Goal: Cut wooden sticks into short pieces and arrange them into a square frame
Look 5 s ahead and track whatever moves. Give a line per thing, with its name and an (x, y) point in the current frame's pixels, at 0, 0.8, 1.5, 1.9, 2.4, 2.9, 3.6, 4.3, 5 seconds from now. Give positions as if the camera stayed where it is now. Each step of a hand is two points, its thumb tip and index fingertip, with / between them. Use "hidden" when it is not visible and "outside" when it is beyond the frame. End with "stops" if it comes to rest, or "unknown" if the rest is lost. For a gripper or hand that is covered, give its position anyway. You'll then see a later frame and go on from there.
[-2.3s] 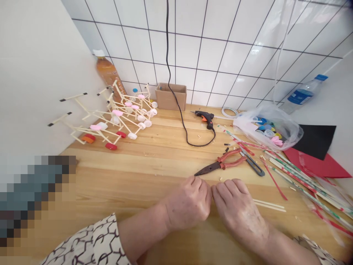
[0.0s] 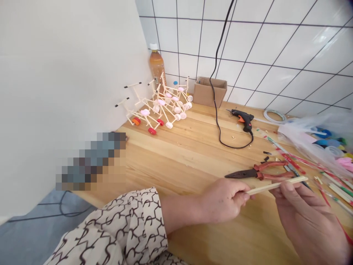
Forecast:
long wooden stick: (258, 189) (254, 187) (250, 188) (250, 183) (250, 183) (246, 184) (245, 187) (240, 186) (239, 187)
long wooden stick: (258, 191) (254, 189) (251, 190) (252, 186) (251, 186) (246, 187) (246, 189) (241, 189) (240, 189)
left hand: (248, 196)/(249, 208) (244, 194)/(247, 204) (250, 191)/(250, 202) (252, 186)/(245, 199) (252, 186)/(247, 198) (249, 188)/(240, 200) (250, 189)/(237, 202) (245, 188)/(237, 202) (241, 188)/(234, 201)
right hand: (281, 182)/(277, 178) (276, 181)/(271, 177) (256, 185)/(253, 194) (256, 184)/(251, 186) (284, 176)/(257, 176) (272, 181)/(255, 184) (271, 183)/(257, 187) (271, 180)/(250, 185) (263, 185)/(248, 186)

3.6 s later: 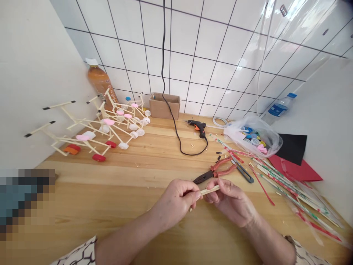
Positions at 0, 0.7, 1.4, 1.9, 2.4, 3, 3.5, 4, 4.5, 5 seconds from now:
left hand: (204, 192)/(196, 209) (202, 192)/(197, 209) (199, 193)/(195, 209) (197, 191)/(195, 205) (197, 191)/(195, 205) (202, 195)/(195, 210) (201, 195)/(195, 211) (199, 192)/(195, 206) stops
right hand: (218, 181)/(210, 188) (218, 178)/(205, 188) (213, 184)/(204, 190) (217, 180)/(208, 184) (211, 186)/(207, 190) (215, 187)/(209, 191) (215, 189)/(209, 192) (219, 179)/(206, 182) (207, 189)/(210, 201) (209, 187)/(212, 198)

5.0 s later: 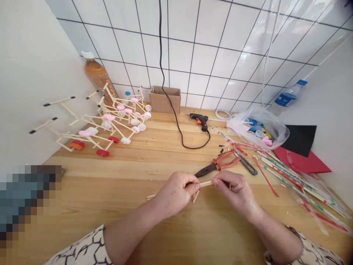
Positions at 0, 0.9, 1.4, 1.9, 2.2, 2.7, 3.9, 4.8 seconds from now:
red-handled pliers: (216, 165) (216, 165) (216, 165) (218, 164) (218, 165) (213, 167) (215, 161) (202, 172)
long wooden stick: (199, 184) (198, 184) (198, 182) (191, 175) (190, 173) (188, 168) (181, 156) (181, 155)
long wooden stick: (200, 186) (199, 186) (198, 184) (192, 177) (191, 175) (189, 171) (182, 159) (183, 158)
left hand: (201, 185)/(198, 198) (200, 185)/(197, 198) (198, 183)/(194, 196) (191, 177)/(192, 188) (191, 173)/(193, 183) (189, 170)/(192, 178) (183, 158)/(186, 165) (183, 157)/(184, 168)
right hand: (212, 180)/(214, 190) (213, 179)/(214, 190) (214, 180)/(214, 186) (236, 167)/(225, 165) (237, 170)/(232, 171) (232, 174)/(222, 172) (227, 195)/(212, 175) (213, 203)/(201, 178)

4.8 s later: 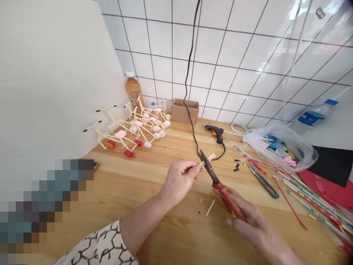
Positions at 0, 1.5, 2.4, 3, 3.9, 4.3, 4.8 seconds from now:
red-handled pliers: (218, 185) (221, 194) stops
long wooden stick: (199, 165) (207, 179) stops
long wooden stick: (200, 167) (207, 182) stops
left hand: (201, 166)/(200, 177) (209, 180)/(207, 192) (210, 182)/(207, 194) (210, 182)/(207, 195) (210, 181)/(209, 192) (210, 180)/(206, 194) (210, 180)/(205, 193)
right hand: (228, 220)/(216, 191) (223, 209)/(222, 186) (223, 206)/(219, 191) (228, 206)/(220, 194) (229, 206)/(222, 198) (229, 206)/(221, 196) (227, 206)/(219, 192)

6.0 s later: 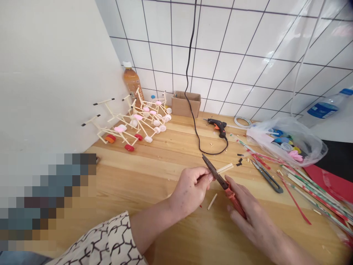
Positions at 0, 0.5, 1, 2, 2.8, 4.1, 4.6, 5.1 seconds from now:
right hand: (232, 206)/(224, 179) (236, 209)/(224, 179) (235, 208)/(225, 180) (232, 203)/(221, 182) (235, 205)/(228, 199) (236, 208)/(222, 190) (238, 209)/(227, 200) (238, 209)/(221, 189)

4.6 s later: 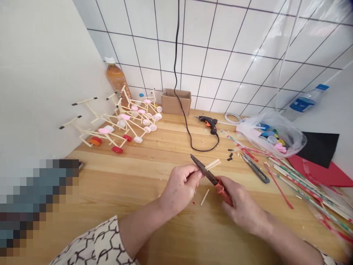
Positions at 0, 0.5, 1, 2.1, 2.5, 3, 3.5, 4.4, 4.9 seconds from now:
red-handled pliers: (218, 185) (217, 183) (226, 182) (232, 169) (234, 168) (234, 170) (236, 170) (223, 181) (226, 180)
long wooden stick: (201, 169) (199, 168) (191, 157) (202, 177) (173, 173) stops
long wooden stick: (201, 172) (200, 170) (193, 159) (201, 186) (194, 198) (212, 190) (211, 190) (197, 164) (199, 168)
left hand: (202, 172)/(197, 186) (202, 170)/(197, 185) (192, 160)/(192, 170) (203, 178)/(201, 189) (186, 169)/(186, 172) (214, 191)/(213, 196) (212, 191)/(209, 202) (200, 164)/(199, 173) (201, 168)/(200, 176)
right hand: (229, 202)/(218, 194) (229, 202)/(213, 184) (238, 202)/(221, 184) (222, 179)/(220, 170) (225, 178)/(224, 171) (223, 179)/(223, 172) (224, 180)/(224, 172) (221, 198)/(221, 199) (228, 198)/(217, 185)

